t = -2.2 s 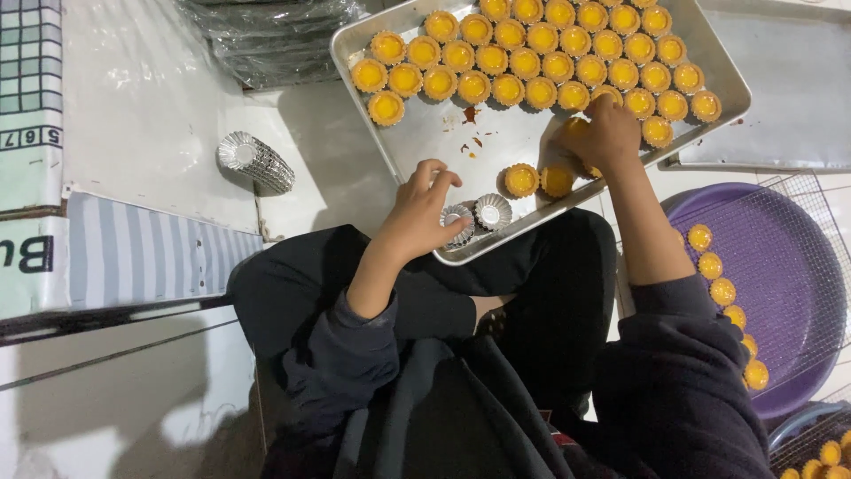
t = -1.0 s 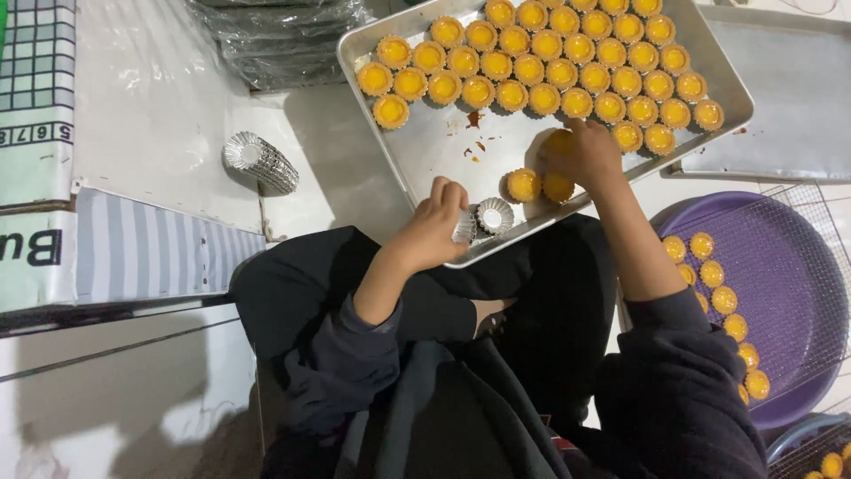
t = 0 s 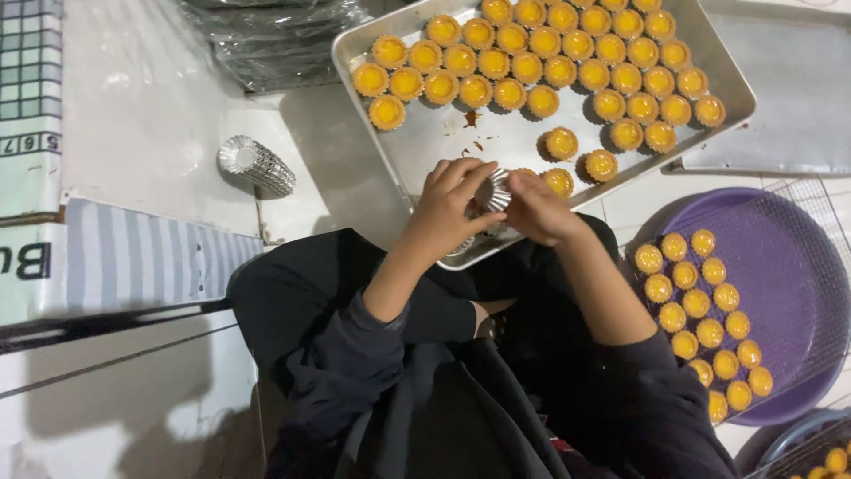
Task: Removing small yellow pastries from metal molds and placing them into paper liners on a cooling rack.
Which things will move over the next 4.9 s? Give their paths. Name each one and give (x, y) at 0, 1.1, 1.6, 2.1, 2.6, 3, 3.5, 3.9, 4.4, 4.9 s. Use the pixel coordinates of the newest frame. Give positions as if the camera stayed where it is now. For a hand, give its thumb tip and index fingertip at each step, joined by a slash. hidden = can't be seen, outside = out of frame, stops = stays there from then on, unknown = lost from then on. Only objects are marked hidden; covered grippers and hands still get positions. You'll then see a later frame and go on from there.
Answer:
yellow egg tart: (524, 176) (524, 176) (524, 176) (514, 180) (635, 192) (708, 286) (736, 293) (761, 288) stops
yellow egg tart: (557, 184) (557, 184) (557, 184) (557, 184) (557, 184) (557, 184) (565, 184) (538, 184) (540, 181) (632, 193)
yellow egg tart: (601, 165) (601, 165) (601, 165) (695, 166) (725, 255) (744, 261) stops
yellow egg tart: (561, 142) (561, 142) (561, 142) (561, 142) (561, 142) (561, 142) (561, 142) (561, 142) (569, 137) (734, 335)
yellow egg tart: (509, 192) (724, 216) (730, 230) stops
fluted metal tart mold: (495, 190) (463, 162) (459, 176) (454, 190) stops
left hand: (505, 220)/(498, 164) (466, 184)/(449, 150) (489, 184)/(485, 131) (491, 199)/(505, 166) (600, 215)/(620, 173) (658, 286)/(702, 256) (547, 189)/(551, 164) (548, 195)/(515, 170) (529, 200)/(515, 172) (608, 213)/(595, 180)
right hand: (510, 169)/(503, 189) (708, 213)/(729, 221) (614, 172)/(649, 142) (658, 179)/(703, 150) (714, 248)/(756, 253) (667, 289)/(700, 260) (722, 291)/(739, 297) (683, 197)/(712, 178) (557, 149)/(581, 131) (718, 335)/(743, 332)

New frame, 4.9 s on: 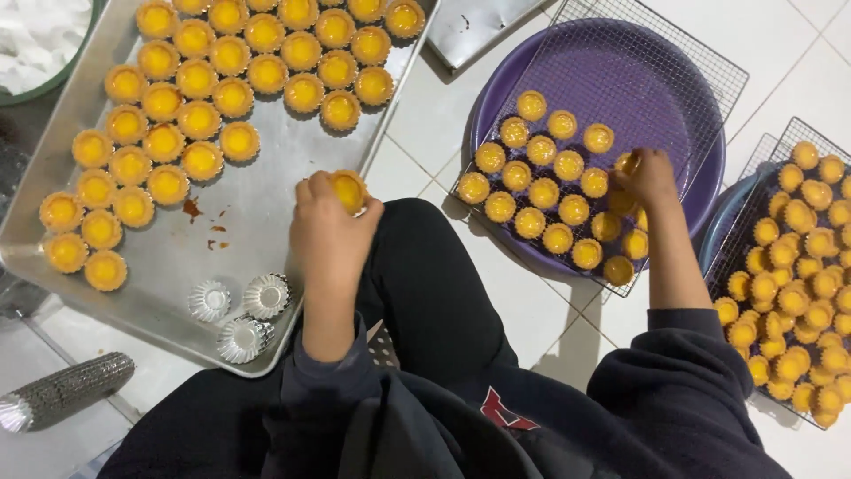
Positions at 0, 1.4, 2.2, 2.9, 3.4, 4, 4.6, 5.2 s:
yellow egg tart: (347, 192) (542, 224) (640, 154) (626, 172) stops
yellow egg tart: (628, 165) (612, 149) stops
yellow egg tart: (340, 112) (340, 112) (340, 112) (374, 104) (279, 266) (342, 137) (296, 158) (296, 158)
yellow egg tart: (105, 270) (105, 270) (105, 270) (105, 270) (105, 270) (105, 270) (123, 284) (167, 311)
stack of fluted metal molds: hidden hidden hidden hidden (288, 263) (83, 344) (46, 388) (167, 315)
left hand: (367, 206)/(331, 184) (516, 250)/(531, 191) (254, 328)/(198, 302) (127, 291)/(87, 291) (317, 283)/(263, 241) (78, 346)/(64, 330) outside/(25, 372) (204, 320)/(150, 291)
right hand: (612, 177)/(634, 157) (515, 250)/(529, 193) (620, 162)/(649, 156) (384, 120)/(366, 70) (283, 240)/(281, 258) (360, 147)/(358, 103) (162, 278)/(108, 261) (188, 273)/(190, 289)

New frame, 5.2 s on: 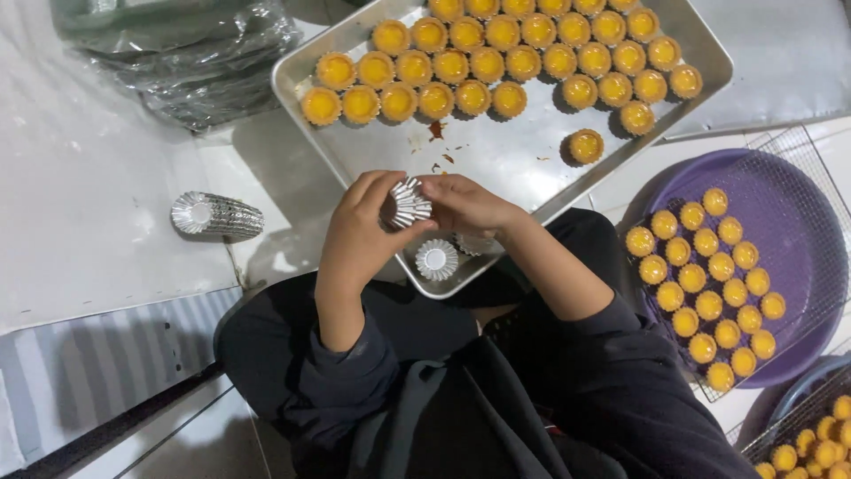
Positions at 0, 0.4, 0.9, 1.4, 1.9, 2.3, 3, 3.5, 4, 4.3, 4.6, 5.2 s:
yellow egg tart: (425, 201) (467, 215) (485, 197) (527, 181) (567, 166) stops
yellow egg tart: (508, 100) (508, 100) (508, 100) (508, 100) (480, 156) (482, 225) (525, 191) stops
yellow egg tart: (472, 97) (472, 97) (472, 97) (472, 97) (472, 97) (472, 97) (472, 97) (474, 96) (475, 207) (482, 218) (483, 201) (546, 119)
stack of fluted metal molds: (406, 202) (449, 215) (436, 207) (372, 184) (429, 197) (462, 226) (383, 185) (374, 184) (447, 213) (451, 221) (443, 212) (365, 186)
left hand: (433, 225)/(404, 174) (471, 239)/(455, 189) (466, 222)/(441, 176) (343, 164)/(369, 155) (470, 211)/(439, 156) (487, 251)/(473, 197) (382, 180)/(378, 147) (391, 185)/(383, 159) (480, 236)/(459, 183) (486, 252)/(462, 195) (484, 237)/(456, 182) (342, 168)/(352, 155)
right hand: (427, 178)/(396, 188) (476, 191)/(441, 209) (500, 181)/(465, 183) (539, 152)/(551, 122) (476, 143)/(476, 131) (493, 207)/(458, 208) (518, 209)/(517, 169) (460, 100)/(483, 73) (482, 203)/(449, 194) (493, 211)/(454, 207) (495, 199)/(466, 191) (437, 123)/(459, 63)

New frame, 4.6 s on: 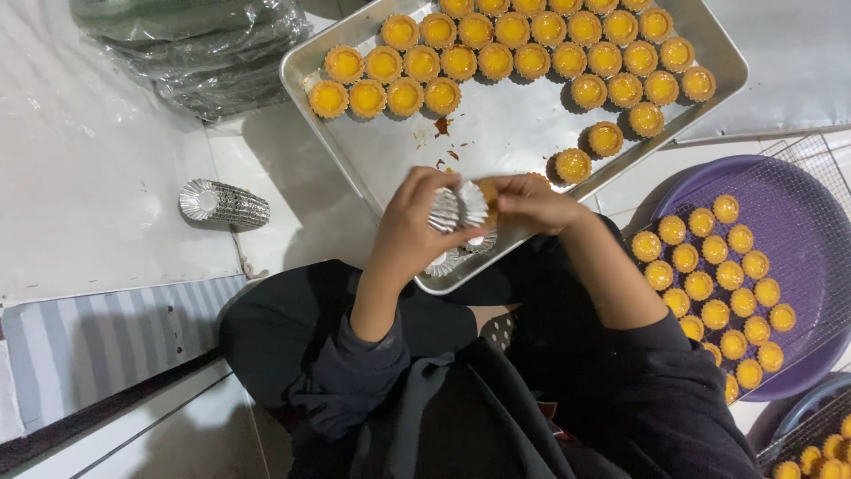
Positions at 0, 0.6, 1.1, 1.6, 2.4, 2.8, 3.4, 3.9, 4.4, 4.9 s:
yellow egg tart: (487, 200) (553, 116) stops
yellow egg tart: (441, 96) (441, 96) (442, 177) (475, 185) (521, 142) stops
yellow egg tart: (404, 96) (404, 96) (404, 96) (404, 96) (413, 103) (445, 187) (472, 205) (473, 207) (486, 198) (510, 187)
stack of fluted metal molds: (445, 209) (369, 180) (423, 192) (426, 196) (345, 177) (422, 195) (442, 209) (446, 212) (461, 207) (489, 195)
left hand: (485, 235)/(460, 179) (347, 162)/(356, 150) (467, 207)/(431, 152) (471, 217)/(443, 158) (336, 159)/(323, 135) (459, 217)/(433, 162) (482, 234)/(455, 183) (484, 236)/(459, 184) (487, 229)/(481, 176) (502, 220)/(513, 168)
right hand: (499, 198)/(471, 190) (444, 121)/(468, 62) (449, 175)/(432, 162) (485, 181)/(463, 166) (401, 97)/(420, 101) (458, 179)/(432, 184) (486, 192)/(455, 199) (487, 196)/(458, 200) (503, 189)/(469, 191) (516, 179)/(478, 172)

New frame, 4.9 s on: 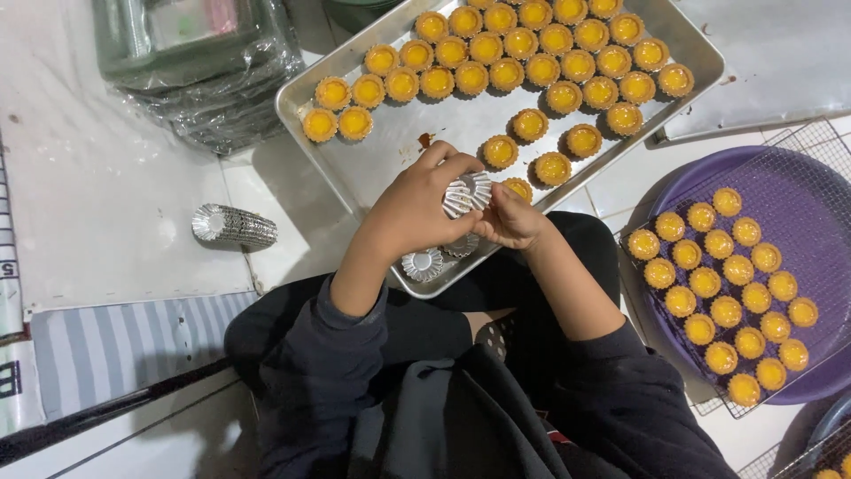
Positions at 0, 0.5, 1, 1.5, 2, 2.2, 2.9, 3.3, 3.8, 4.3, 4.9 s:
yellow egg tart: (484, 192) (498, 192) (504, 190) (488, 189) (476, 198) (464, 207) (461, 219) (449, 185) (448, 175) (447, 165) (447, 165)
yellow egg tart: (354, 122) (354, 122) (354, 122) (354, 122) (354, 122) (354, 122) (354, 122) (354, 122) (358, 123) (369, 165) (434, 192)
stack of fluted metal molds: (459, 198) (474, 201) (477, 204) (371, 189) (411, 213) stops
stack of fluted metal molds: hidden hidden hidden (485, 185) (481, 193) (468, 201) (462, 214) (336, 172) (290, 173) (352, 179) (404, 197)
left hand: (473, 221)/(479, 172) (486, 219)/(495, 173) (497, 221)/(503, 174) (366, 192)/(364, 165) (408, 211)/(407, 189) (439, 235)/(433, 179) (473, 246)/(462, 197) (344, 176)/(332, 145) (262, 157)/(285, 145) (385, 192)/(358, 147) (433, 222)/(411, 176)
right hand: (500, 187)/(465, 185) (507, 188)/(471, 185) (516, 192)/(482, 186) (518, 176)/(473, 160) (511, 187)/(474, 169) (494, 196)/(461, 180) (493, 208)/(465, 212) (469, 200)/(451, 168) (366, 137)/(371, 94) (378, 168)/(362, 164) (462, 181)/(437, 193)

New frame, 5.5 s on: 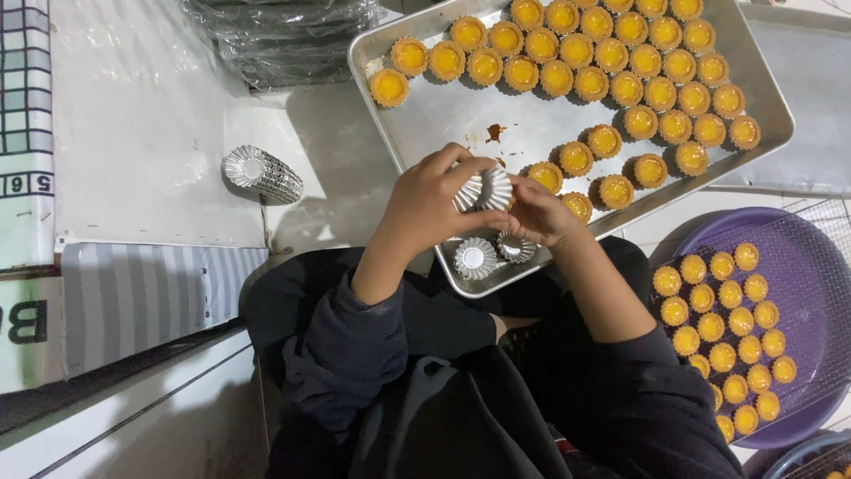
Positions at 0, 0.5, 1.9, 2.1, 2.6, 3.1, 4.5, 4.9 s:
yellow egg tart: (508, 194) (566, 120) (572, 118) stops
yellow egg tart: (484, 67) (484, 67) (492, 178) (520, 130) (527, 132) (536, 134) stops
yellow egg tart: (447, 61) (447, 61) (447, 61) (447, 61) (453, 75) (462, 130) (487, 190) hidden
stack of fluted metal molds: (472, 190) (387, 137) (449, 173) (409, 151) (368, 157) (402, 153) (451, 178) (465, 177)
left hand: (507, 222)/(492, 168) (358, 110)/(386, 98) (489, 200)/(472, 143) (397, 131)/(418, 98) (332, 121)/(364, 123) (459, 161)/(409, 111) (438, 140)/(450, 130) (412, 135)/(452, 129)
right hand: (523, 183)/(489, 185) (575, 142)/(575, 121) (499, 156)/(479, 189) (514, 148)/(515, 111) (447, 91)/(457, 42) (463, 114)/(446, 125) (443, 217)/(452, 125) (446, 199)/(447, 141)

